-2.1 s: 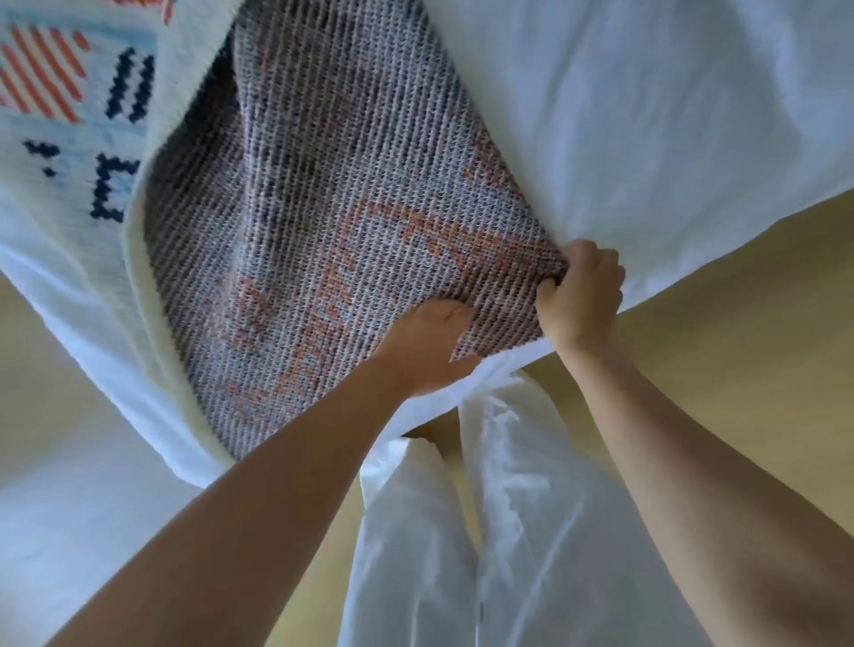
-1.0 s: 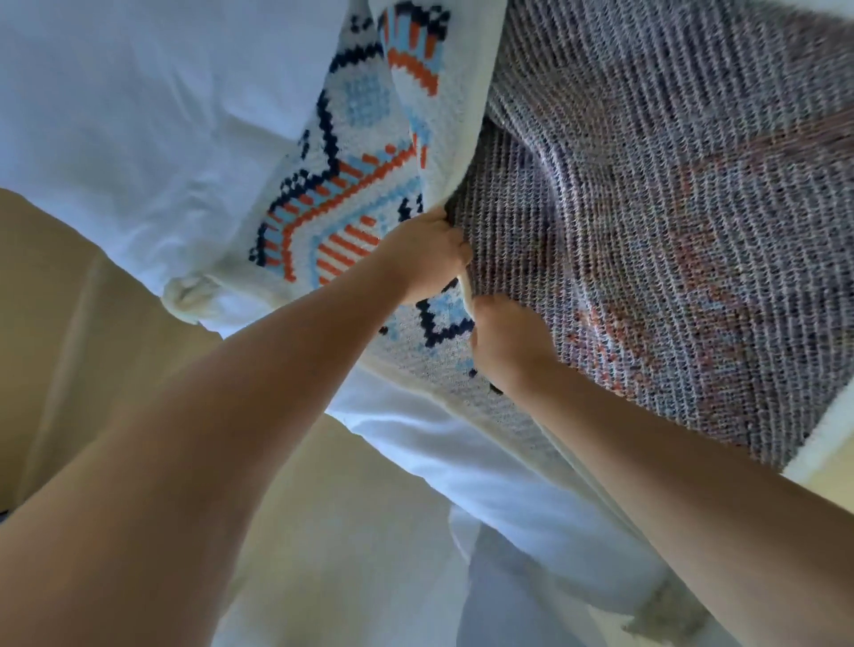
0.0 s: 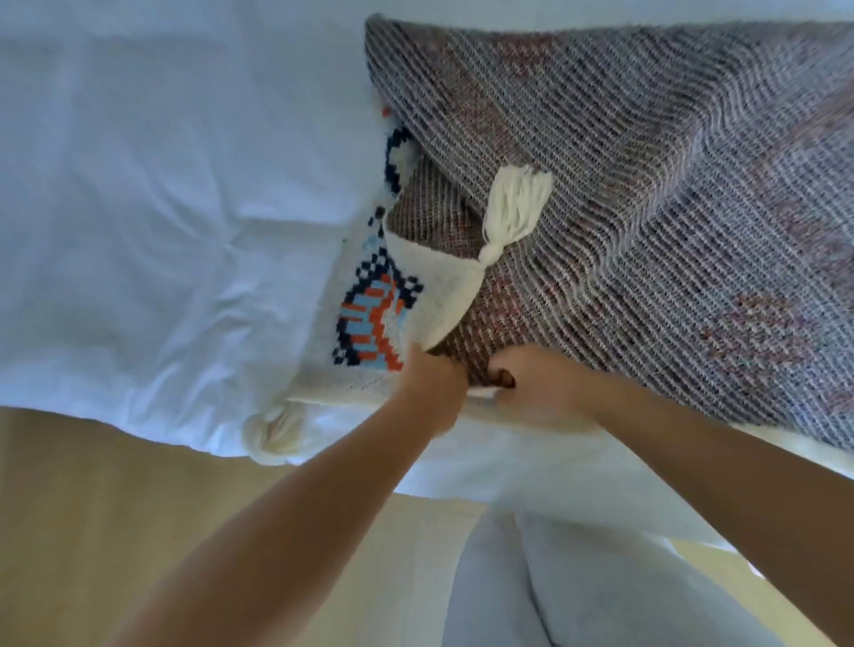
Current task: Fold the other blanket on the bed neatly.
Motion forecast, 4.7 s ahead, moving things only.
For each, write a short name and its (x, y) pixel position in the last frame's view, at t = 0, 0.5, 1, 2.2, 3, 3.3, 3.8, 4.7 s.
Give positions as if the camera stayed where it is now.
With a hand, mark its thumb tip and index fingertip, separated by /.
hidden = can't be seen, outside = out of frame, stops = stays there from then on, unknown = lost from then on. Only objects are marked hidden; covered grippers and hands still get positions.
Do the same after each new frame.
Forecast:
patterned knit blanket with tassels: (654, 220) (608, 190) (543, 168) (521, 159) (539, 166) (531, 182) (506, 221) (514, 246)
left hand: (454, 384)/(449, 374) (357, 203)/(360, 212) (387, 201)/(375, 216) (347, 87)/(357, 86) (376, 200)/(375, 202) (349, 334)/(343, 341) (310, 389)/(309, 395) (265, 434)/(258, 410)
right hand: (486, 392)/(505, 395) (374, 264)/(402, 268) (363, 146)/(384, 158) (356, 210)/(359, 215) (329, 317)/(334, 324) (340, 367)/(349, 359) (285, 443)/(304, 412) (379, 420)/(371, 401)

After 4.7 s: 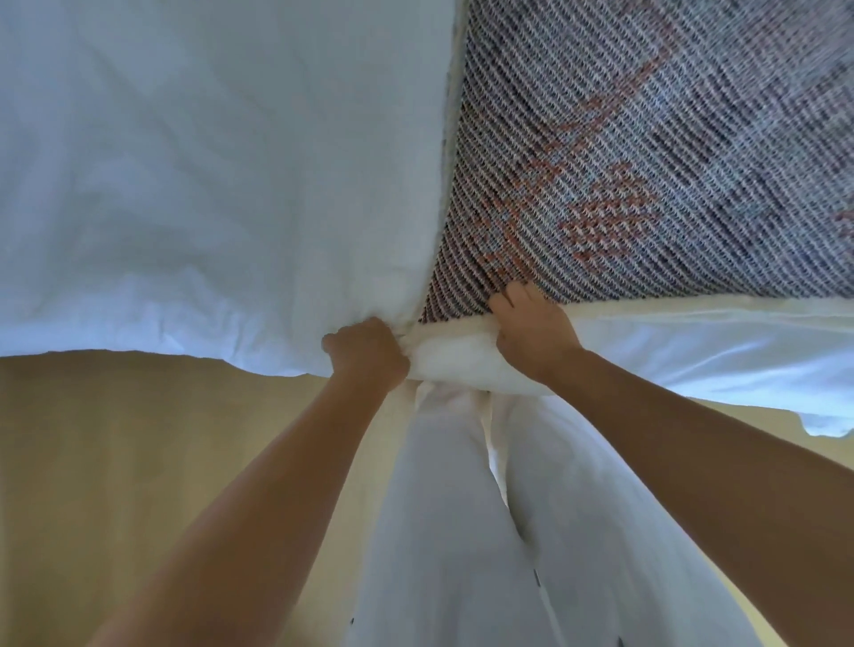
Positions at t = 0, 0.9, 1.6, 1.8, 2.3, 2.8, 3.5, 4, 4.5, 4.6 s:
patterned knit blanket with tassels: (707, 120) (763, 100) (774, 108) (778, 110) (822, 100) outside (692, 67) (633, 57) (611, 89) (606, 88)
left hand: (392, 351)/(372, 329) (699, 303)/(691, 284) (769, 319)/(747, 296) (838, 306)/(816, 281) outside/(846, 306) outside (570, 243)/(588, 238) (476, 284)/(466, 279) (430, 318)/(438, 289) (427, 317)/(430, 297)
right hand: (515, 327)/(500, 309) (795, 313)/(780, 291) (812, 308)/(806, 296) outside outside outside (612, 107)/(646, 114) (463, 158)/(502, 182) (444, 258)/(463, 264) (427, 259)/(457, 269)

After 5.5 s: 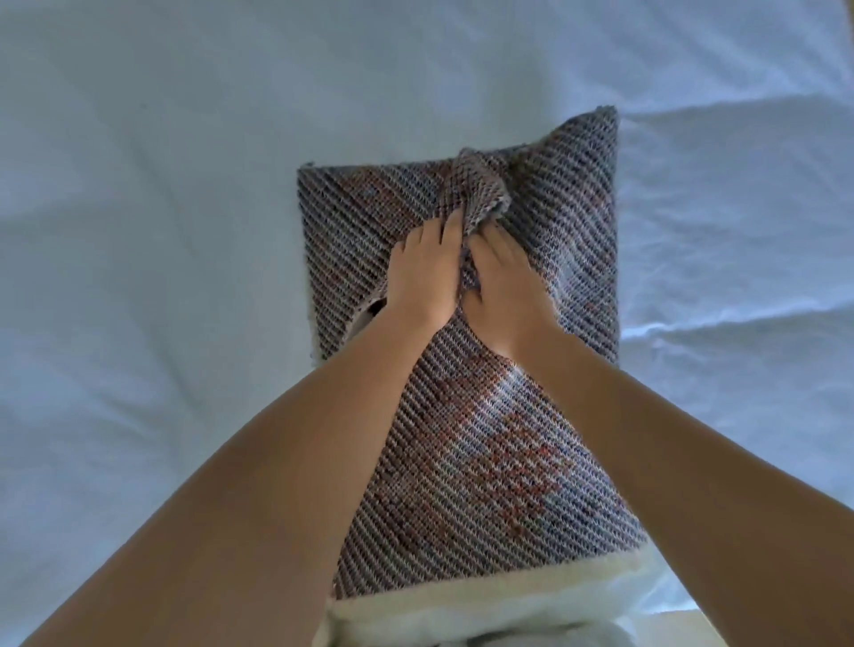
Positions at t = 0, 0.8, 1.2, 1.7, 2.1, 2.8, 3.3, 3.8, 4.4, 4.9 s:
patterned knit blanket with tassels: (474, 360) (470, 327) (468, 315) (449, 322) (447, 328) (466, 337) (465, 381) (465, 459) (472, 468) (478, 472)
left hand: (456, 253)/(454, 203) (319, 196)/(320, 215) (349, 354)/(332, 349) (317, 375)/(316, 406) (344, 261)/(326, 218) (393, 222)/(375, 192) (358, 276)/(335, 262) (345, 598)/(371, 568) outside/(410, 606) (475, 438)/(455, 382)
right hand: (467, 281)/(469, 221) (370, 242)/(379, 193) (350, 312)/(356, 274) (335, 335)/(341, 288) (356, 270)/(362, 227) (494, 206)/(533, 157) (552, 280)/(563, 248) (595, 545)/(578, 505) (639, 569)/(616, 539) (480, 417)/(483, 380)

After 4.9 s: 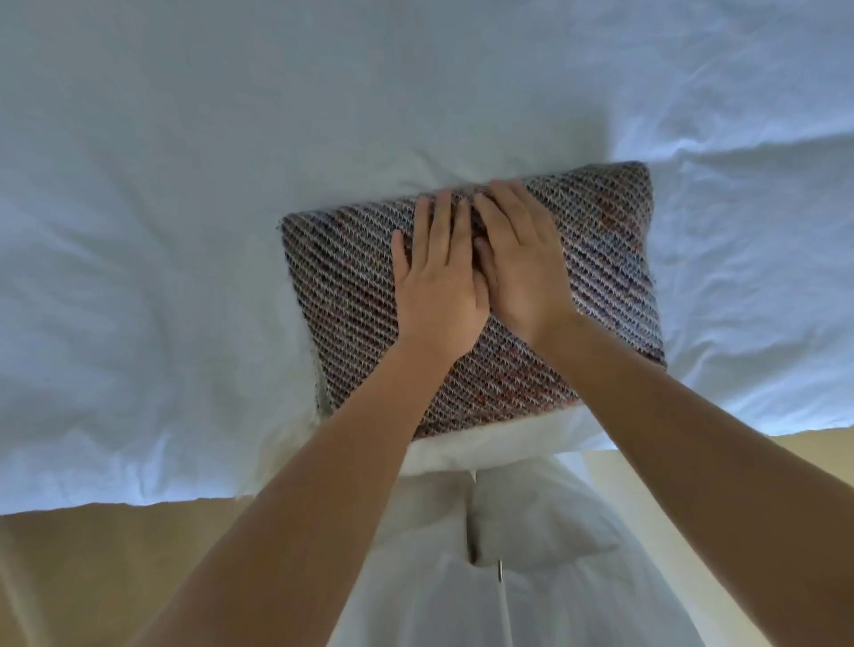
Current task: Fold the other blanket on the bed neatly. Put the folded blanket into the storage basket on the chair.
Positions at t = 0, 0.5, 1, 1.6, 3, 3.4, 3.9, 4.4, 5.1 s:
patterned knit blanket with tassels: (474, 300) (477, 300) (469, 296) (464, 301) outside outside outside outside outside
left hand: (472, 259)/(452, 204) (389, 226)/(325, 197) (427, 384)/(382, 349) (402, 315)/(356, 304) outside outside outside outside outside
right hand: (478, 238)/(483, 203) (534, 248)/(569, 192) (528, 356)/(546, 306) (543, 297)/(594, 291) outside outside outside outside outside

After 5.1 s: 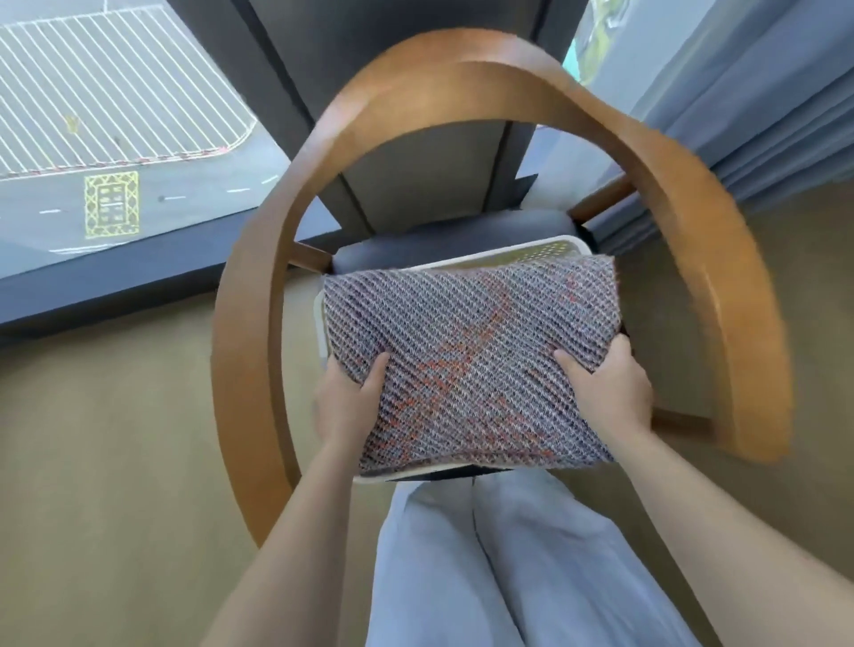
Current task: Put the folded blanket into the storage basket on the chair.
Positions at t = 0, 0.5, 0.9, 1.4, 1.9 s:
patterned knit blanket with tassels: (474, 367) (471, 357) (461, 356) (462, 352) (460, 345)
left hand: (384, 349)/(357, 356) (380, 352)/(333, 316) (442, 381)/(373, 325) (463, 403)/(378, 378) (462, 412)/(380, 371)
right hand: (560, 344)/(597, 348) (533, 349)/(570, 295) (492, 374)/(531, 292) (469, 402)/(538, 335) (454, 410)/(517, 334)

